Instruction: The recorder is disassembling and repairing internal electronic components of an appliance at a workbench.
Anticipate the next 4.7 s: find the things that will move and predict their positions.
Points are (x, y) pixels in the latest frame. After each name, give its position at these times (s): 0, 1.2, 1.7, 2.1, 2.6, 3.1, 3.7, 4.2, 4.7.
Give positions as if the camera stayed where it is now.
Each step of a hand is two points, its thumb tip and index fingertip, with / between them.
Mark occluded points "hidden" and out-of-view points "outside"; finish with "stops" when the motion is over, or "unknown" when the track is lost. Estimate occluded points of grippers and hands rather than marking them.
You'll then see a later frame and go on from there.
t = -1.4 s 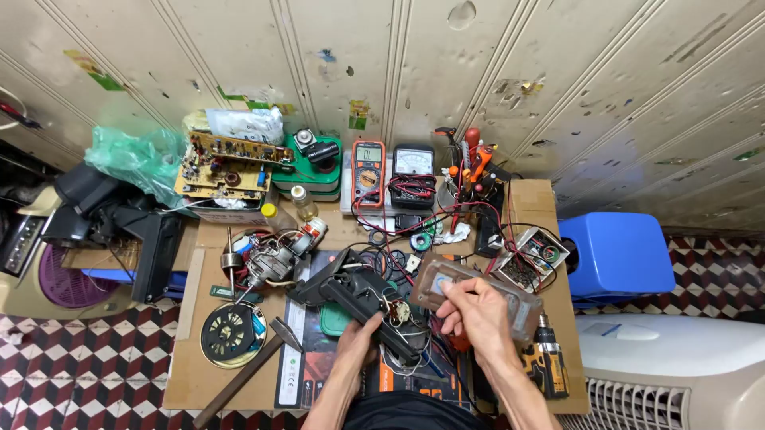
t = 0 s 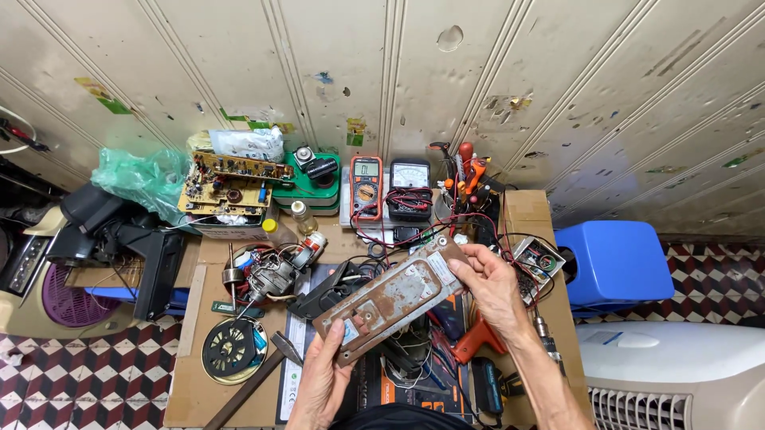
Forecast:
rusty metal base plate: (392, 300) (386, 300) (361, 276) (360, 279) (355, 282) (356, 286) (357, 292) stops
left hand: (334, 323)/(350, 312) (323, 305)/(339, 296) (380, 303)/(380, 288) (374, 299)/(375, 287) (346, 295)/(367, 291) (325, 277)/(329, 265) (314, 276)/(328, 270) (296, 263)/(306, 259) (316, 264)/(314, 256)
right hand: (454, 265)/(449, 252) (442, 282)/(437, 276) (410, 295)/(405, 286) (407, 306)/(403, 297) (395, 312)/(388, 307) (401, 320)/(392, 309) (401, 332)/(393, 324) (399, 338)/(392, 339) (400, 342)/(395, 339)

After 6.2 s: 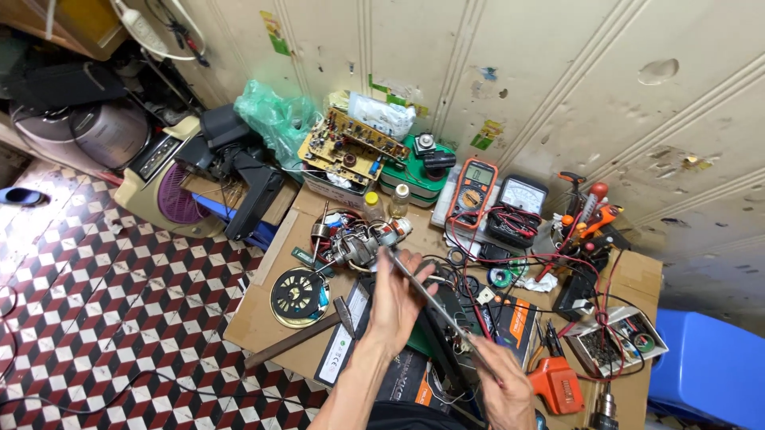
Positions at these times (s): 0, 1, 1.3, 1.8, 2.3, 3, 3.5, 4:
rusty metal base plate: (433, 303) (434, 307) (432, 308) (432, 311) (431, 313) (431, 314) (465, 309) (547, 335)
left hand: (386, 252)/(423, 254) (393, 258)/(428, 249) (393, 259)/(429, 252) (395, 260)/(430, 256) (394, 262)/(430, 259) (396, 264)/(426, 260) (420, 271)/(432, 270) (461, 358)/(463, 364)
right hand: (479, 359)/(481, 336) (491, 378)/(479, 335) (482, 379)/(468, 330) (485, 387)/(473, 328) (488, 392)/(472, 331) (486, 390)/(460, 338) (490, 358)/(477, 349) (578, 382)/(570, 372)

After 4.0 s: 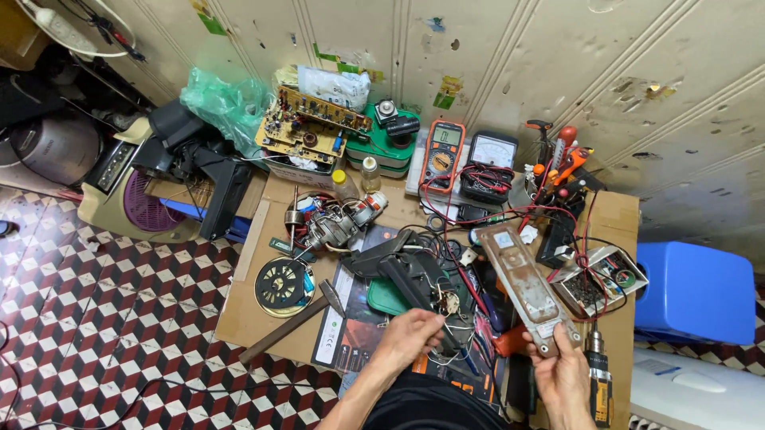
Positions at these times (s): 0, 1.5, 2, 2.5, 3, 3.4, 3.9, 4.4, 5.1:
rusty metal base plate: (526, 287) (526, 311) stops
black appliance housing with wiring: (412, 287) (427, 313) (424, 326) (415, 331) (404, 332) (401, 340) (384, 340) (379, 348) (367, 357)
left hand: (442, 324)/(447, 328) (373, 303)/(376, 295) (377, 300)/(378, 294) (372, 297)/(375, 290) (370, 292)/(372, 282) (368, 294)/(372, 283) (350, 292)/(361, 277) (347, 291)/(359, 278) (337, 291)/(353, 276)
right hand: (559, 327)/(551, 319) (465, 326)/(461, 310) (485, 336)/(477, 315) (490, 340)/(484, 338) (491, 347)/(488, 348) (488, 347)/(484, 347) (480, 345)/(467, 330) (478, 353)/(471, 348) (478, 367)/(469, 356)

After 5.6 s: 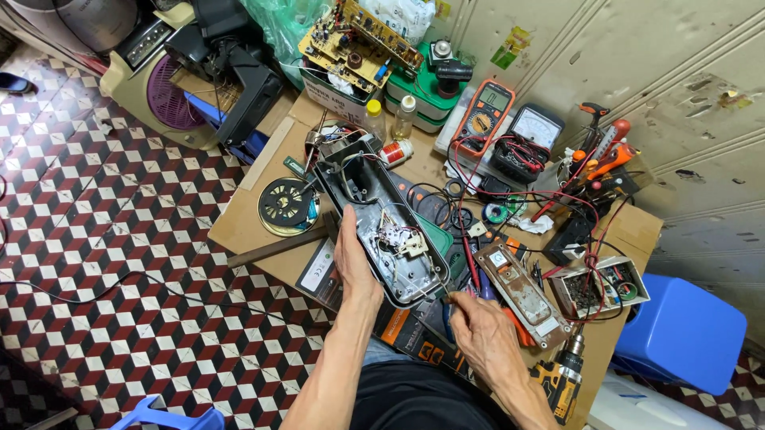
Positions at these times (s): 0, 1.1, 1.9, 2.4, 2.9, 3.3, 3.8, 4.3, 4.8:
left hand: (346, 210)/(364, 202) (350, 217)/(364, 211) (351, 218)/(366, 210) (364, 220)/(341, 215) (424, 259)/(415, 228) (419, 256)/(410, 231) (419, 257)/(410, 234) (421, 254)/(406, 236) (421, 253)/(411, 229)
right hand: (458, 311)/(452, 298) (411, 258)/(436, 231) (416, 260)/(433, 233) (450, 265)/(443, 254) (440, 265)/(434, 247) (437, 268)/(432, 248) (436, 269)/(431, 249) (435, 269)/(430, 247) (442, 273)/(435, 252)

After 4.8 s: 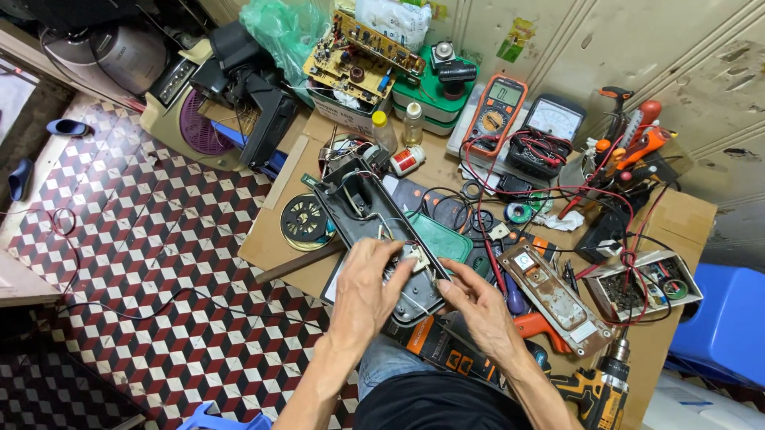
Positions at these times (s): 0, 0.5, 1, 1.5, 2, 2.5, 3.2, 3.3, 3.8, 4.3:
left hand: (413, 268)/(400, 246) (401, 247)/(407, 238) (402, 246)/(402, 238) (416, 257)/(410, 245) (412, 254)/(407, 246) (411, 255)/(409, 247) (418, 254)/(417, 244) (420, 252)/(418, 243) stops

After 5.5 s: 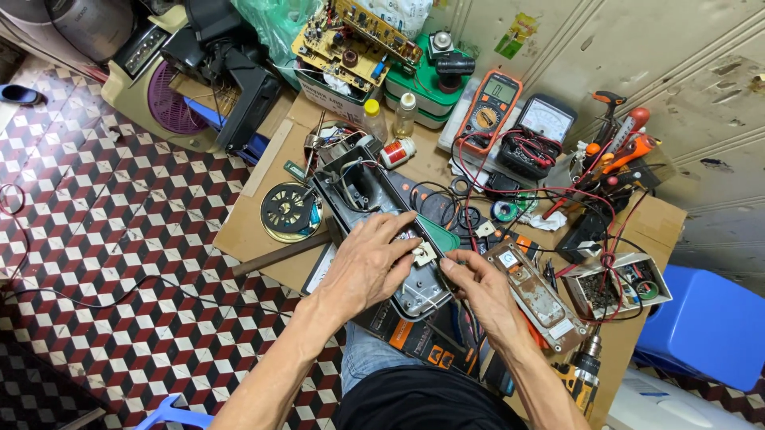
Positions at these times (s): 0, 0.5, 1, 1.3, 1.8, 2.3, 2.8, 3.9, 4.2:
black appliance housing with wiring: (381, 235) (378, 242) (379, 243) (386, 234) (401, 236) (399, 243) (391, 239) stops
purple-handled screwdriver: (501, 291) (501, 291) (501, 291) (501, 291) (501, 291) (525, 290) (562, 290) (510, 225) (510, 225)
left hand: (409, 263)/(415, 242) (413, 283)/(409, 239) (414, 283)/(415, 243) (416, 278)/(416, 243) (430, 275)/(423, 241) stops
right hand: (446, 266)/(442, 260) (428, 260)/(427, 260) (433, 276)/(429, 257) (665, 318)/(645, 309) (554, 378)/(548, 376) (491, 304)/(500, 297) (553, 285)/(563, 282) (499, 215)/(521, 199) (502, 213)/(524, 198)

